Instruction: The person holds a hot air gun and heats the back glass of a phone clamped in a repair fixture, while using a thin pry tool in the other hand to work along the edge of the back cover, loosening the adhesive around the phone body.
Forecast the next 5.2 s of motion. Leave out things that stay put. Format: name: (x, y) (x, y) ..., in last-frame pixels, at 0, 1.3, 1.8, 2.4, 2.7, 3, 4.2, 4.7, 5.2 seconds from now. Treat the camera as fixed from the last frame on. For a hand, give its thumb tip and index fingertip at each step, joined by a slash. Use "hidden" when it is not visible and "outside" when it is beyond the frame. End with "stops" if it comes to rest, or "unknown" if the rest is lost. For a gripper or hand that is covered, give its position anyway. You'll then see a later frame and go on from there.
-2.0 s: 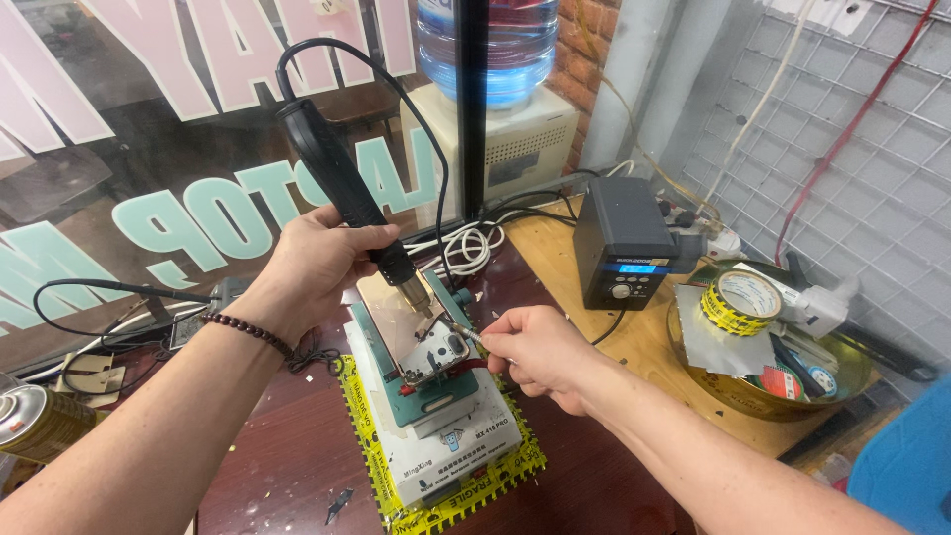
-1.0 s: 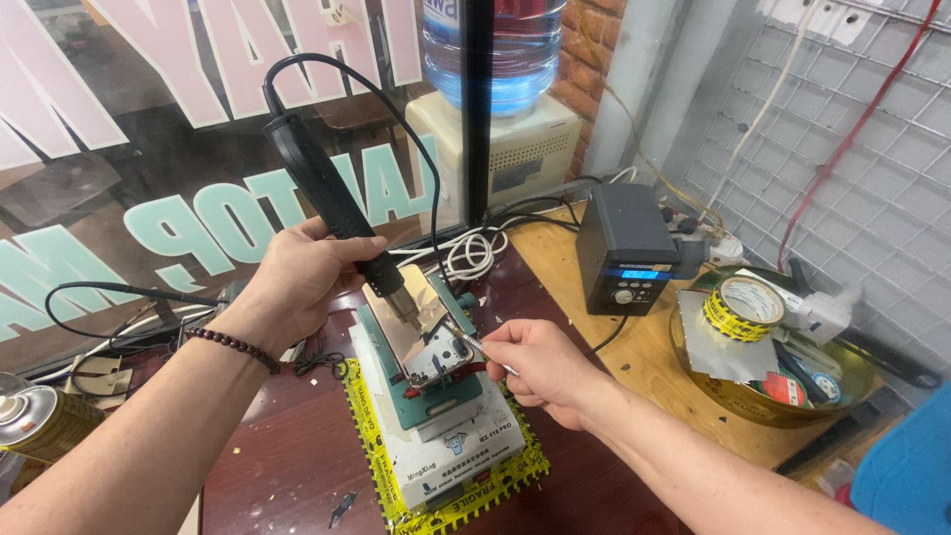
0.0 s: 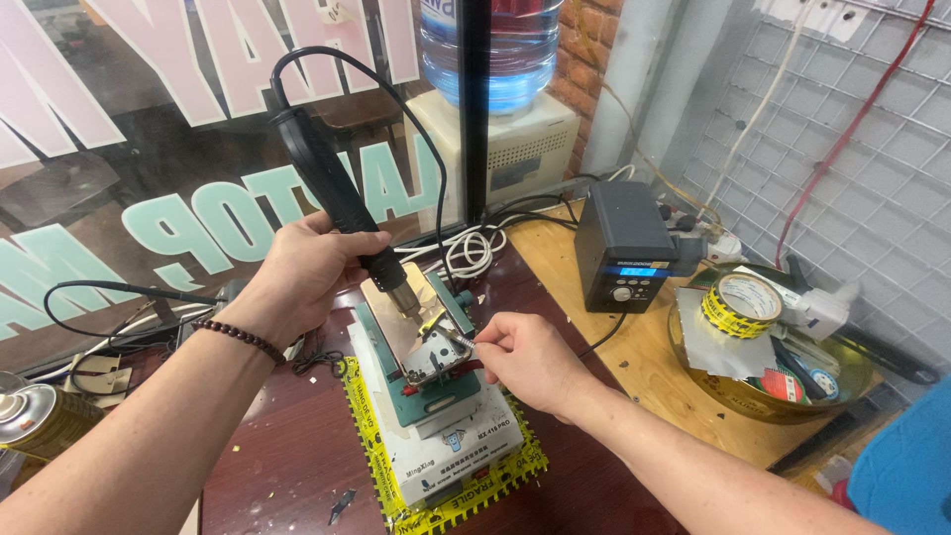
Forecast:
black hot air gun: (343, 205) (308, 210) (305, 214) (310, 213) (328, 204) (340, 201) (349, 198) (330, 194) (335, 202)
thin metal pry tool: (464, 340) (453, 321) (471, 300) (464, 321) stops
left hand: (382, 239)/(378, 234) (348, 237)/(340, 233) (345, 245)/(343, 238) (351, 242)/(346, 238) (369, 233)/(364, 228) (381, 227)/(374, 223) (389, 223)/(384, 216) (372, 220)/(364, 216) (374, 231)/(368, 227)
right hand: (477, 351)/(476, 356) (469, 332)/(473, 337) (486, 313)/(491, 320) (478, 333)/(481, 339) (479, 339)/(477, 346) stops

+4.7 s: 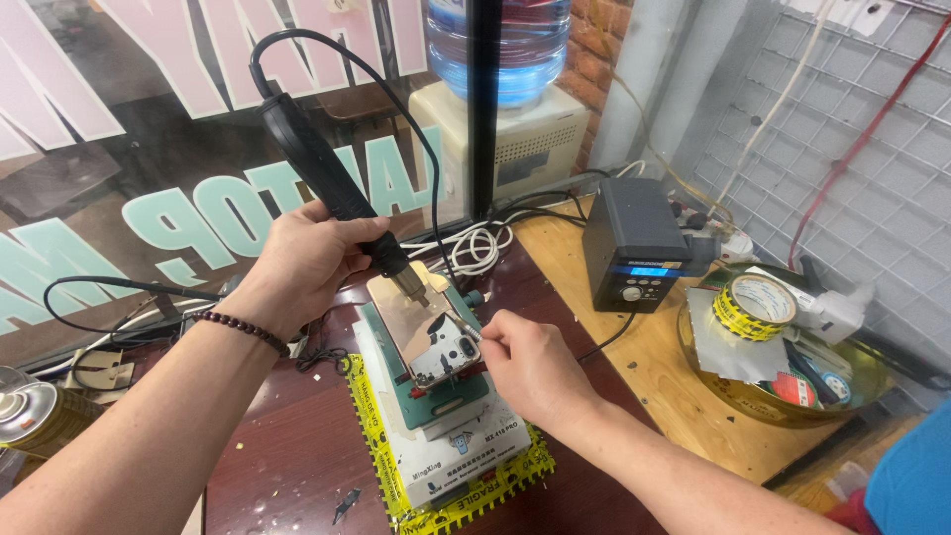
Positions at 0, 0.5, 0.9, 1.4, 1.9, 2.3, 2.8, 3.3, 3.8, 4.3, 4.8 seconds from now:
black hot air gun: (337, 193) (342, 201) (340, 200) (328, 206) (313, 211) (289, 218) (287, 221) (351, 191) (357, 191) (353, 192) (349, 191)
thin metal pry tool: (470, 328) (470, 329) (472, 331) (472, 327) (463, 330) (437, 360) (475, 329) (470, 336) (464, 332) (461, 323) (473, 309)
left hand: (381, 220)/(372, 216) (382, 232)/(376, 227) (384, 228)/(375, 223) (370, 235)/(364, 229) (357, 239)/(349, 233) (335, 247)/(330, 243) (332, 247)/(327, 243) (398, 220)/(391, 217) stops
right hand: (486, 342)/(487, 346) (485, 340)/(487, 350) (487, 339)/(487, 350) (489, 338)/(491, 347) (476, 339)/(481, 343) (462, 365)/(468, 367) (492, 342)/(495, 343) (487, 348)/(484, 349) (479, 342)/(477, 346) (475, 333)/(474, 334) (485, 328)/(480, 328)

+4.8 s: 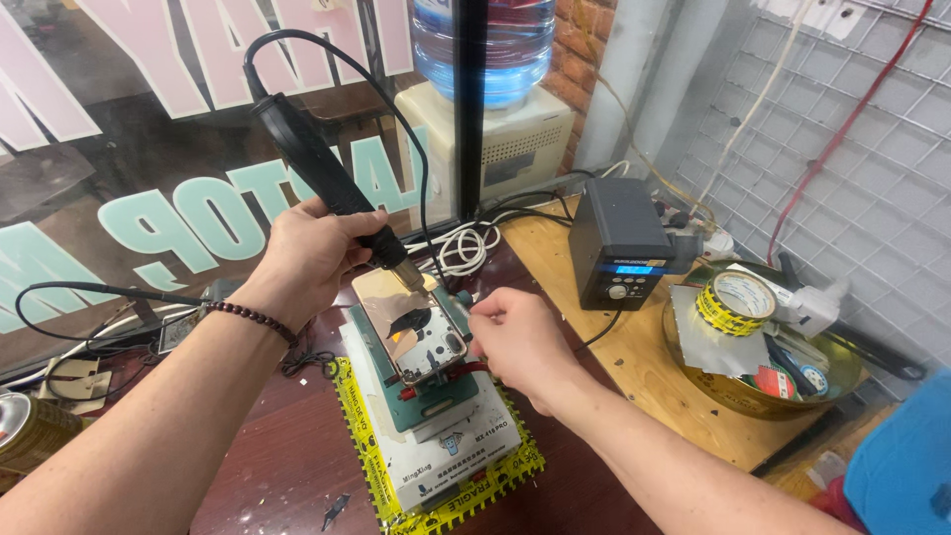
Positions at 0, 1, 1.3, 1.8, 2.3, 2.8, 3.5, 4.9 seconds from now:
black hot air gun: (336, 190) (329, 194) (327, 193) (329, 200) (318, 192) (328, 188) (302, 188) (299, 229)
thin metal pry tool: (462, 308) (449, 324) (449, 325) (452, 319) (458, 319) (447, 315) (461, 323) (439, 368)
left hand: (381, 214)/(375, 210) (373, 221)/(363, 216) (372, 222)/(363, 216) (374, 225)/(367, 220) (366, 219)/(358, 214) (375, 212)/(367, 209) (347, 215)/(339, 212) (343, 258)/(337, 253)
right hand: (474, 327)/(469, 327) (467, 338)/(467, 342) (463, 339)/(467, 343) (465, 327)/(466, 330) (478, 326)/(477, 327) (456, 330)/(464, 334) (481, 336)/(483, 338) (461, 385)/(466, 384)

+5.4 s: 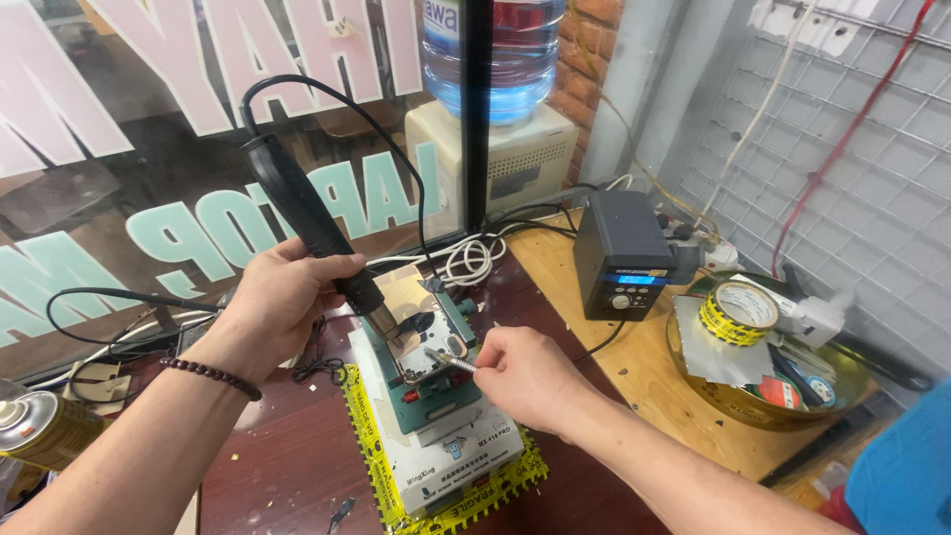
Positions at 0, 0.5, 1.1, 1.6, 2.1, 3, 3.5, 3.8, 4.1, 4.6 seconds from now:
black hot air gun: (318, 230) (324, 229) (323, 227) (325, 229) (324, 228) (326, 226) (306, 223) (277, 231) (267, 237) (278, 233)
thin metal pry tool: (459, 363) (452, 358) (452, 363) (440, 361) (449, 356) (448, 358) (438, 357) (426, 336) (459, 286) (428, 350)
left hand: (357, 258)/(352, 257) (363, 256)/(360, 251) (361, 255)/(356, 253) (362, 255)/(357, 253) (359, 258)/(355, 254) (363, 254)/(358, 251) (346, 249)/(339, 244) (320, 258)/(315, 251) (308, 264)/(305, 255) (320, 261)/(315, 255)
right hand: (480, 376)/(483, 374) (474, 372)/(478, 368) (474, 372)/(481, 376) (459, 373)/(467, 377) (469, 369)/(476, 373) (465, 369)/(473, 376) (455, 373)/(464, 378) (442, 351)/(450, 358) (462, 304)/(472, 310) (450, 359)/(460, 358)

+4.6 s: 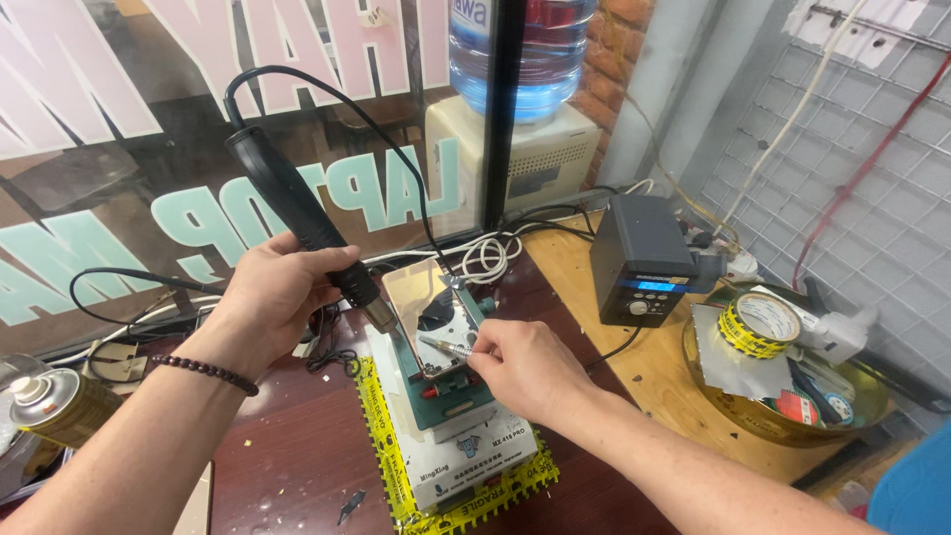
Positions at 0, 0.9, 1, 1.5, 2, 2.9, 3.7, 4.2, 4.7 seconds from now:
black hot air gun: (308, 223) (329, 217) (329, 217) (321, 214) (319, 221) (318, 227) (325, 229) (319, 227) (329, 228)
thin metal pry tool: (450, 348) (448, 326) (447, 326) (446, 332) (444, 343) (457, 322) (458, 325) (464, 321) (467, 329)
left hand: (347, 253)/(342, 247) (365, 244)/(364, 240) (368, 243)/(364, 239) (357, 244)/(353, 240) (363, 250)/(360, 243) (367, 252)/(357, 249) (378, 256)/(367, 250) stops
right hand: (473, 357)/(482, 357) (470, 324)/(477, 319) (472, 324)/(477, 320) (468, 334)/(476, 328) (471, 352)/(488, 345) (484, 322)/(489, 318) (486, 326)/(490, 322) (490, 319)/(498, 318) (494, 331)/(499, 327)

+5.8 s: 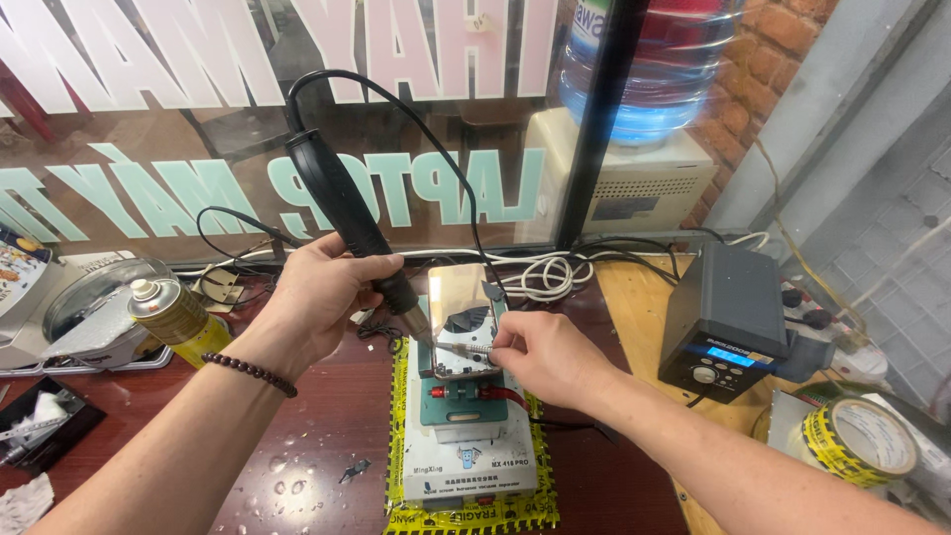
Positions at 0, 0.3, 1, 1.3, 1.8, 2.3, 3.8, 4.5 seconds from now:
black hot air gun: (354, 227) (346, 229) (343, 230) (357, 222) (372, 220) (370, 218) (348, 220) (388, 220)
thin metal pry tool: (471, 349) (467, 351) (449, 377) (422, 380) (421, 393) stops
left hand: (393, 259)/(388, 256) (385, 261)/(379, 253) (376, 258)/(369, 255) (381, 253)/(382, 248) (397, 256)/(396, 248) (395, 256)/(391, 249) (371, 259)/(375, 252) (407, 258)/(408, 252)
right hand: (495, 356)/(504, 355) (491, 358)/(502, 359) (458, 404)/(461, 397) (421, 410)/(433, 401) (423, 427)/(429, 417) (422, 421)/(425, 418) (429, 412)/(433, 416) (430, 409)/(435, 417)

